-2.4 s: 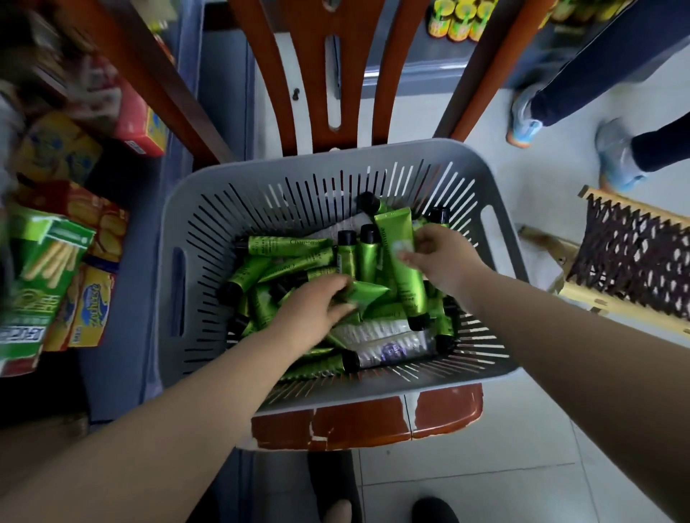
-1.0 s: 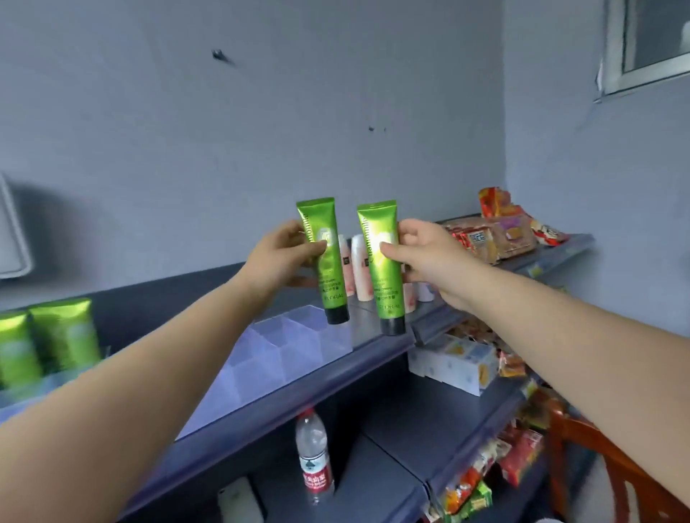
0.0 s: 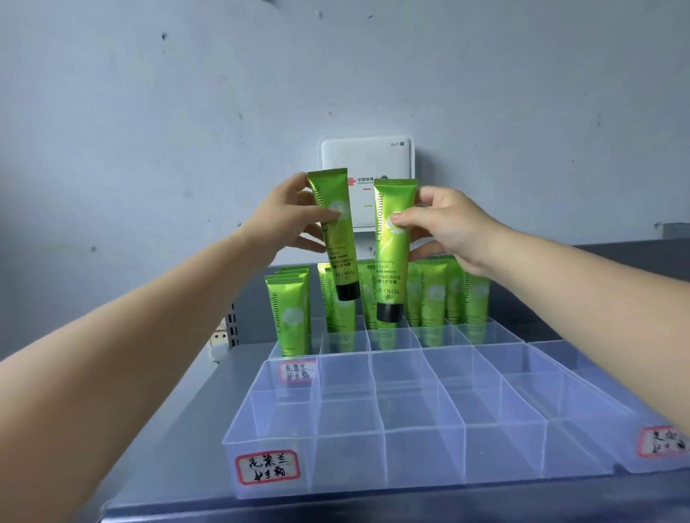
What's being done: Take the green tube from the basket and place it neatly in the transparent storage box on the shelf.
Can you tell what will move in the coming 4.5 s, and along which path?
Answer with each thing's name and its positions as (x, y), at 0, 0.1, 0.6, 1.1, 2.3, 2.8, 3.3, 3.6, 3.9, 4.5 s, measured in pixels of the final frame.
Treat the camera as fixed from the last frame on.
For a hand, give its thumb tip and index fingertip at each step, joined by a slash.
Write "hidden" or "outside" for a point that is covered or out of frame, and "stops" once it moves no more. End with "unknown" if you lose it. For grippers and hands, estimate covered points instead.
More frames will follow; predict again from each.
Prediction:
green tube with black cap: (336, 232) (330, 243) (336, 285) (332, 312) hidden hidden hidden hidden hidden hidden
green tube with black cap: (392, 248) (374, 253) (358, 278) (344, 307) (345, 342) hidden hidden hidden hidden hidden
left hand: (337, 217)/(335, 195) (330, 226)/(331, 207) (341, 263)/(335, 245) (333, 287)/(328, 279) (449, 251)/(452, 230) outside unknown
right hand: (389, 217)/(387, 212) (372, 224)/(371, 217) (362, 258)/(357, 243) (348, 291)/(347, 281) (498, 292)/(493, 265) outside unknown

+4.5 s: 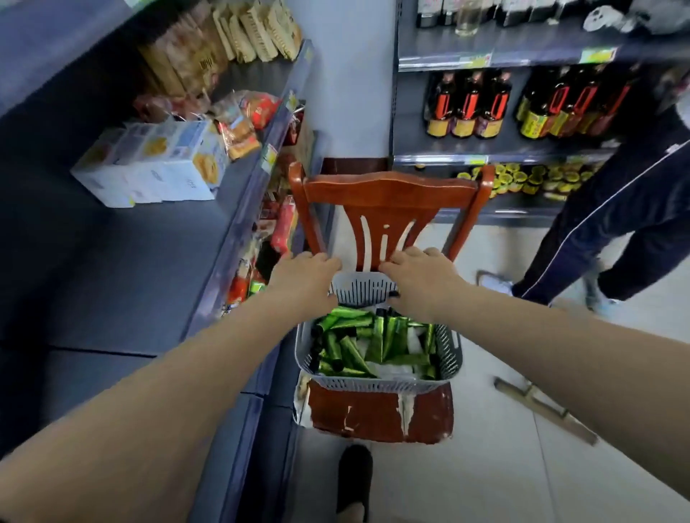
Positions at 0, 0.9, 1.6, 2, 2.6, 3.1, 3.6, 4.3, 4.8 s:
green tube with black cap: hidden hidden (366, 368) (354, 312) (317, 203) (152, 105) hidden hidden hidden
green tube with black cap: hidden hidden hidden (397, 324) (398, 204) (325, 78) hidden hidden hidden
left hand: (339, 290)/(340, 261) (359, 345)/(363, 335) (361, 356)/(369, 354) (360, 309)/(352, 304) (345, 186)/(320, 173) (176, 41)/(168, 57) unknown
right hand: (380, 294)/(376, 261) (395, 343)/(395, 330) (408, 355)/(402, 355) (407, 326)/(408, 324) (364, 184)/(370, 188) (278, 22)/(279, 44) unknown

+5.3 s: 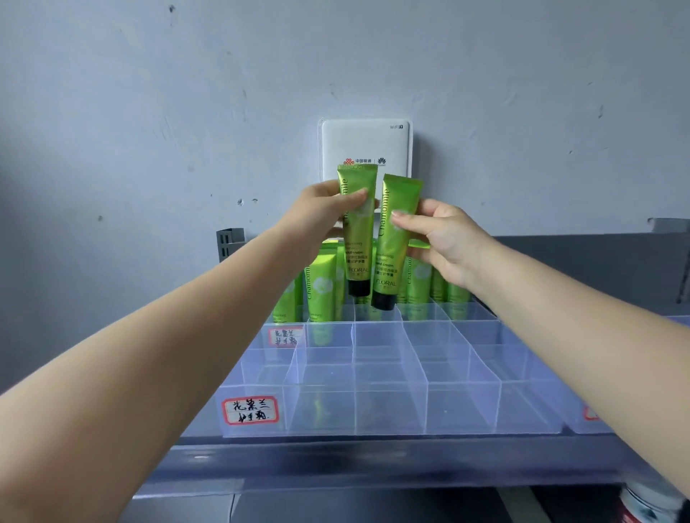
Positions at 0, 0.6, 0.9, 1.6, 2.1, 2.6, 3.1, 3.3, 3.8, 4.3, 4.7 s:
green tube with black cap: (358, 229) (360, 257) (363, 257) (357, 284) (389, 282) (427, 280) hidden hidden hidden hidden hidden
green tube with black cap: (394, 240) (387, 264) (390, 269) (376, 290) (380, 291) (380, 291) hidden hidden hidden hidden hidden
left hand: (365, 194)/(371, 196) (370, 238)/(364, 227) (375, 237)/(364, 221) (363, 251)/(365, 242) (431, 226)/(427, 216) outside/(685, 255) outside outside unknown
right hand: (387, 215)/(389, 208) (383, 248)/(383, 232) (390, 251)/(388, 232) (376, 280)/(375, 251) (461, 273)/(458, 251) outside outside unknown

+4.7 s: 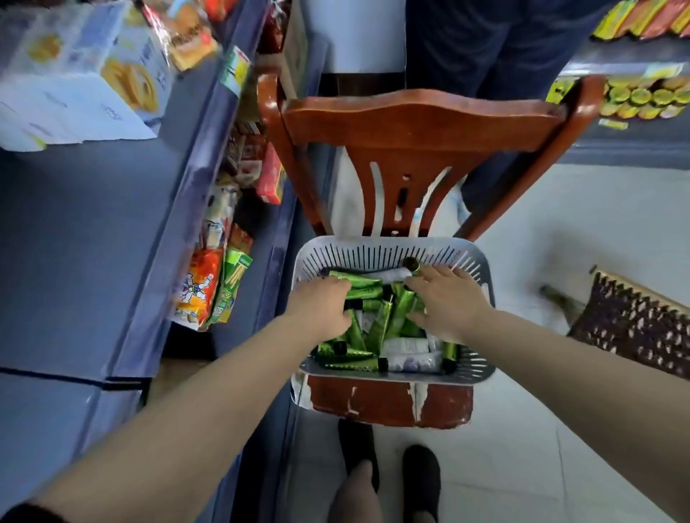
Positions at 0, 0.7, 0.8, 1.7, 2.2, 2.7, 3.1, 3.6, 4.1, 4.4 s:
green tube with black cap: hidden (336, 318) (339, 322) (349, 331) (360, 337) (363, 308) (330, 238) hidden hidden hidden
green tube with black cap: (379, 321) (377, 321) (376, 320) (371, 305) (377, 330) (385, 301) (389, 227) hidden hidden hidden
left hand: (350, 308)/(347, 286) (336, 325)/(335, 318) (341, 327)/(335, 317) (347, 326)/(343, 319) (364, 327)/(363, 319) (372, 297)/(370, 288) (345, 223)/(339, 189) unknown
right hand: (405, 309)/(401, 272) (379, 318)/(393, 302) (376, 318)/(389, 306) (368, 306)/(376, 298) (368, 320)/(369, 326) (378, 304)/(387, 275) (355, 217)/(349, 190) unknown

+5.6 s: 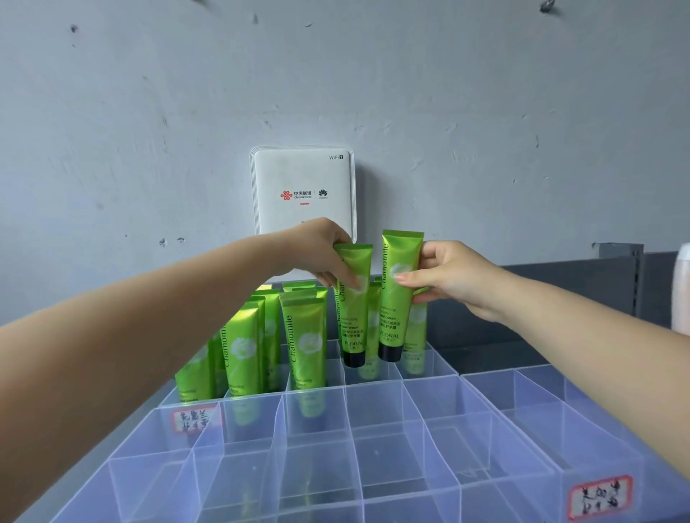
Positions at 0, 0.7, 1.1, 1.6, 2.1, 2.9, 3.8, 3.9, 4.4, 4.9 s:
green tube with black cap: (353, 304) (349, 343) (351, 337) stops
green tube with black cap: (398, 294) (377, 337) (422, 322) stops
left hand: (361, 288)/(354, 271) (359, 313)/(350, 304) (371, 259)/(378, 255) (583, 267)/(575, 230) outside unknown
right hand: (392, 280)/(389, 265) (370, 338)/(365, 328) (391, 303)/(389, 286) (644, 288)/(635, 252) outside unknown

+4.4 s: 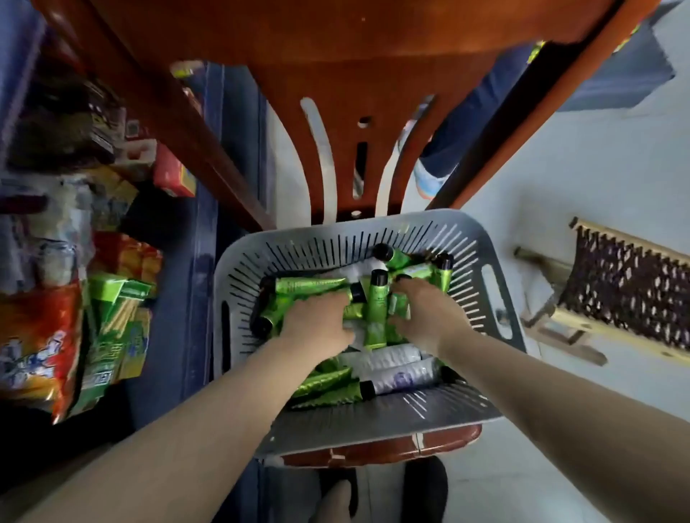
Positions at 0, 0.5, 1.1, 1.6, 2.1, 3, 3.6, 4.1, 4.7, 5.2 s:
green tube with black cap: (376, 310) (377, 305) (359, 322) (339, 384) hidden hidden hidden hidden hidden hidden
green tube with black cap: (397, 311) (398, 307) (398, 311) (426, 345) hidden hidden hidden hidden hidden hidden
left hand: (353, 325)/(347, 302) (386, 321)/(375, 313) (359, 315)/(355, 314) (346, 389)/(335, 365) unknown
right hand: (391, 316)/(391, 287) (394, 303)/(408, 286) (388, 301)/(401, 284) (436, 334)/(450, 320) unknown

